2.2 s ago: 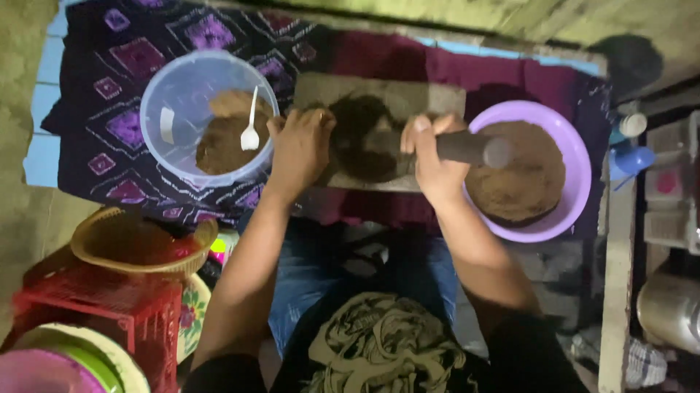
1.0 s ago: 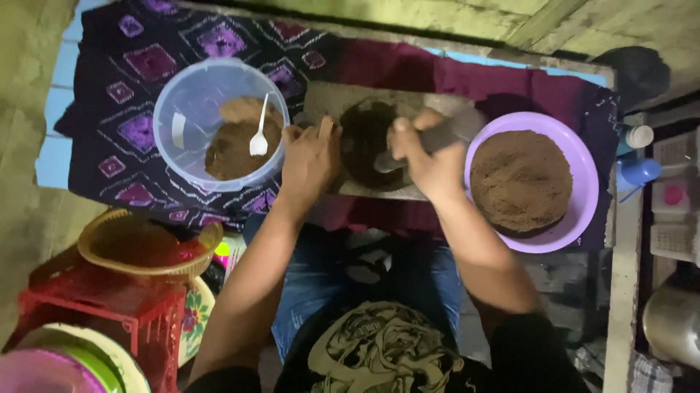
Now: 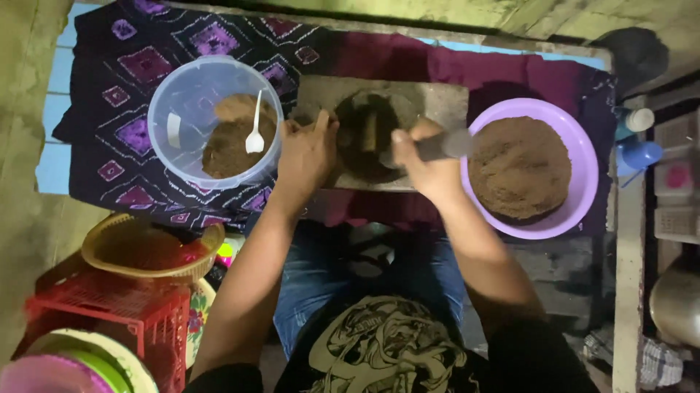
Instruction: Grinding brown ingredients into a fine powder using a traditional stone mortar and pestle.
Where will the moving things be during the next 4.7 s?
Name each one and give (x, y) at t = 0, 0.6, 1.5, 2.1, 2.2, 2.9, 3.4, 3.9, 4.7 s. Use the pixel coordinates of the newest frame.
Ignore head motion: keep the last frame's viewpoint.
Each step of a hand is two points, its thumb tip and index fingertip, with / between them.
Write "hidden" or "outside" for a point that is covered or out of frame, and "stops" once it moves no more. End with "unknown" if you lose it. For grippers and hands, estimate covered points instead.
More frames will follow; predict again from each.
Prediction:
dark stone pestle: (429, 148) (440, 143) (411, 119) (412, 121) (410, 122) (445, 146) (433, 146) (427, 126) (404, 143)
right hand: (397, 132)/(406, 156) (413, 124)/(421, 140) (383, 106)/(394, 115) (387, 105)/(392, 121) (384, 107)/(393, 121) (422, 129)/(427, 151) (419, 128)/(423, 140) (392, 110)/(403, 132) (365, 132)/(381, 149)

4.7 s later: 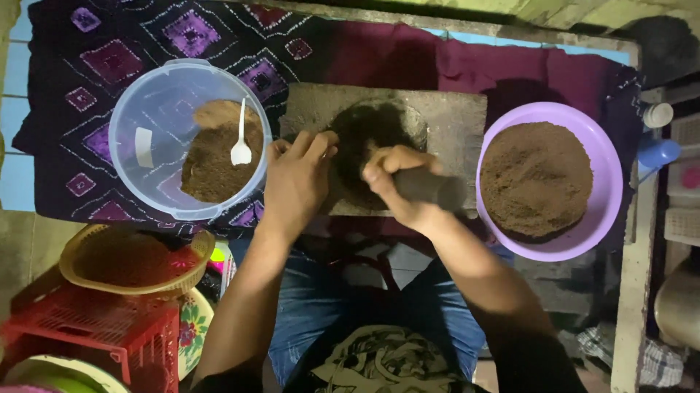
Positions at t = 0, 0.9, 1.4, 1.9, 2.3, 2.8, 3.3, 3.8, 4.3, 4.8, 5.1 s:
dark stone pestle: (413, 182) (458, 187) (469, 163) (475, 191) (490, 176) (443, 182) (445, 137) (446, 138) (476, 172) (451, 188) (461, 206)
right hand: (365, 169)/(385, 188) (416, 166)/(424, 188) (435, 135)/(440, 151) (422, 166)/(436, 199) (447, 143)/(456, 174) (399, 163)/(413, 190) (405, 116)/(413, 146) (404, 121)/(409, 155) (430, 142)/(446, 173) (401, 170)/(417, 195) (406, 171)/(418, 200)

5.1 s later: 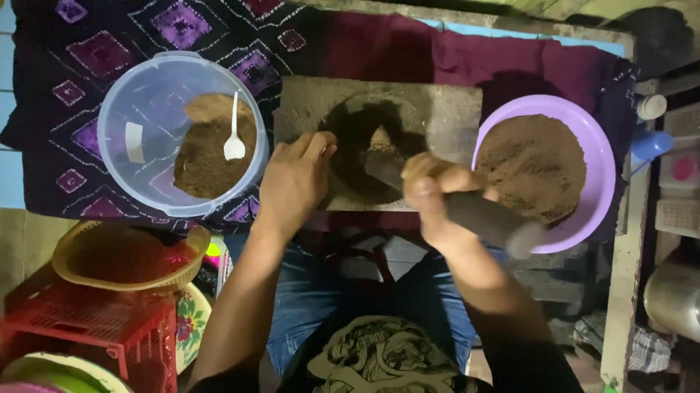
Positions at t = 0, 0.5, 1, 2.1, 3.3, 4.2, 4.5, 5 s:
dark stone pestle: (455, 203) (420, 193) (442, 161) (481, 210) (445, 219) (447, 155) (468, 172) (441, 145)
right hand: (401, 168)/(412, 197) (374, 173)/(397, 201) (401, 134)/(407, 166) (452, 187)/(462, 216) (412, 188)/(422, 215) (407, 132)/(417, 158) (418, 133)/(430, 168) (394, 116)/(405, 147)

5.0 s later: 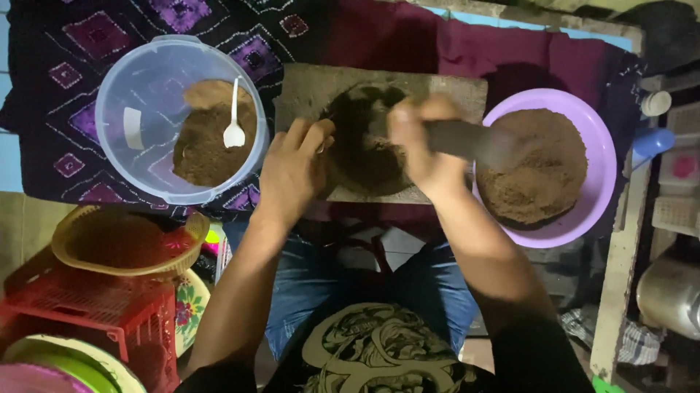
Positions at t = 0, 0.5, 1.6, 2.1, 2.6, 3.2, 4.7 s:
dark stone pestle: (443, 135) (406, 164) (474, 181) (429, 174) (433, 163) (460, 176) (417, 111)
right hand: (395, 105)/(406, 137) (364, 148)/(387, 172) (438, 151)/(449, 174) (410, 151)/(419, 178) (395, 141)/(404, 169) (395, 124)/(404, 150) (384, 91)/(394, 126)

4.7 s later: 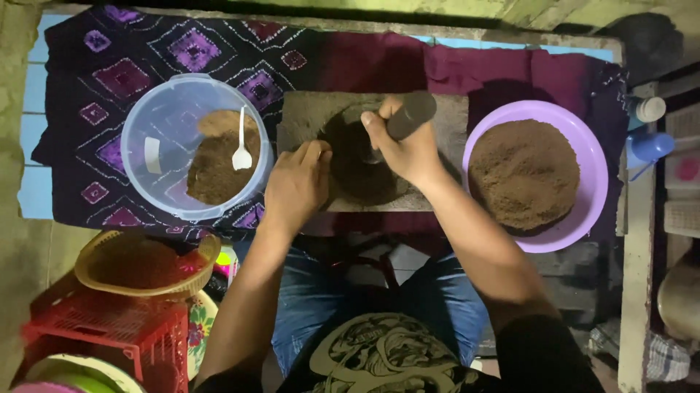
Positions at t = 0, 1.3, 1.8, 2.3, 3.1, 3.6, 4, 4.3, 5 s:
dark stone pestle: (399, 127) (440, 120) (438, 125) (441, 126) (439, 126) (438, 126) (461, 143) (455, 140) (455, 141)
left hand: (328, 154)/(327, 154) (353, 139)/(355, 140) (332, 151)/(334, 157) (338, 153)/(345, 148) (353, 147)/(355, 132) (343, 139)/(338, 148) (338, 145)/(335, 148) (368, 173)/(370, 177) (351, 140)/(351, 148)
right hand: (368, 111)/(380, 141) (410, 101)/(417, 117) (410, 109)/(420, 131) (411, 110)/(421, 129) (409, 111)/(421, 129) (411, 110)/(424, 127) (444, 120)/(441, 128) (434, 122)/(438, 134) (427, 120)/(432, 137)

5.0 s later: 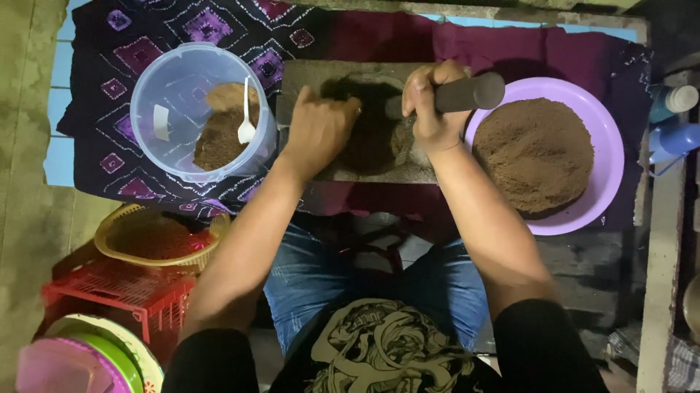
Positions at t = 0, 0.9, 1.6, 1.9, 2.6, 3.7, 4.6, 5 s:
dark stone pestle: (446, 98) (445, 97) (457, 111) (449, 111) (420, 90) (421, 93) (406, 102) (408, 101)
left hand: (348, 107)/(349, 115) (361, 155)/(369, 158) (376, 135)/(394, 137) (345, 135)/(359, 139) (337, 100)/(337, 101) (359, 145)/(363, 146) (345, 128)/(336, 137) (336, 149)/(363, 145)
right hand: (417, 76)/(424, 96) (415, 76)/(420, 96) (437, 91)/(435, 100) (419, 91)/(422, 106) (387, 77)/(398, 97) (386, 79)/(396, 101) (375, 91)/(389, 107) (375, 92)/(386, 107)

